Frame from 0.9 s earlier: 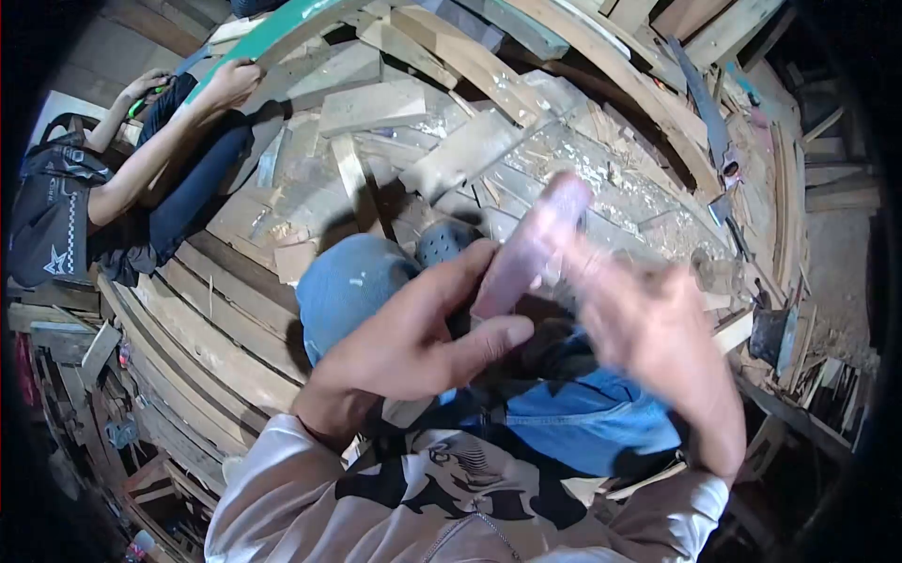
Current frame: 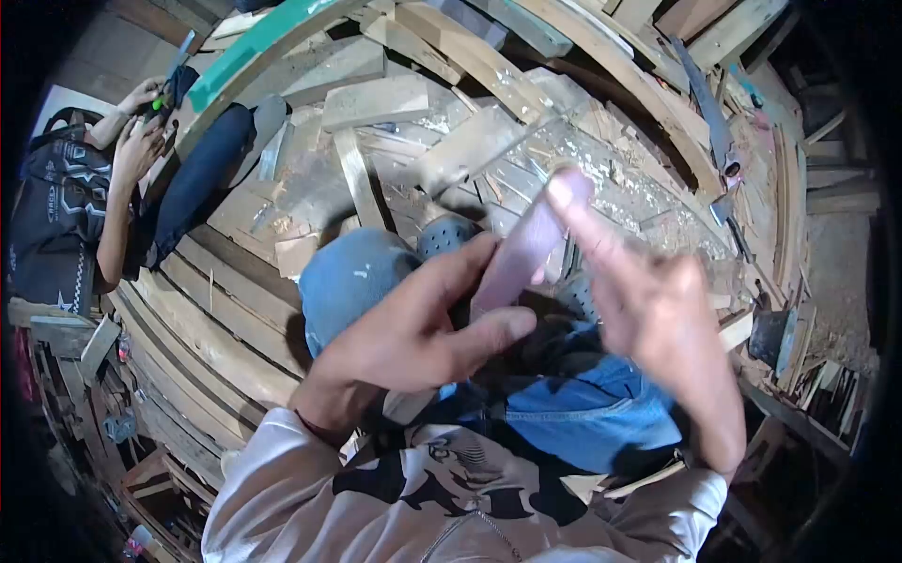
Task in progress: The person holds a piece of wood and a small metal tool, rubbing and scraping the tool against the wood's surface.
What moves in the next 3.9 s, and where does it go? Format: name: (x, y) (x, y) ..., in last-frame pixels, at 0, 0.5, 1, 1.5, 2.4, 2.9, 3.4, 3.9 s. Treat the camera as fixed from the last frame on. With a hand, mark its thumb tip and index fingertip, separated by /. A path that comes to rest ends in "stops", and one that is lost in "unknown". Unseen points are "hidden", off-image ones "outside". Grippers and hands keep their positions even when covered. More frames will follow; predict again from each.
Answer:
reddish-brown oblong block: (530, 246) (541, 243) (510, 230) (516, 218) stops
wooden-handled metal chisel: hidden (585, 314) (684, 250) (694, 283) (683, 285) (676, 293) (667, 298) (651, 303)
left hand: (539, 333)/(539, 261) (539, 335)/(535, 259) (528, 305)/(520, 254) (542, 280)/(531, 236) stops
right hand: (606, 293)/(553, 216) (576, 333)/(516, 274) (664, 245)/(670, 152) (665, 302)/(669, 189) (647, 307)/(657, 188) (653, 331)/(631, 201) (644, 345)/(620, 215) (615, 342)/(608, 224)

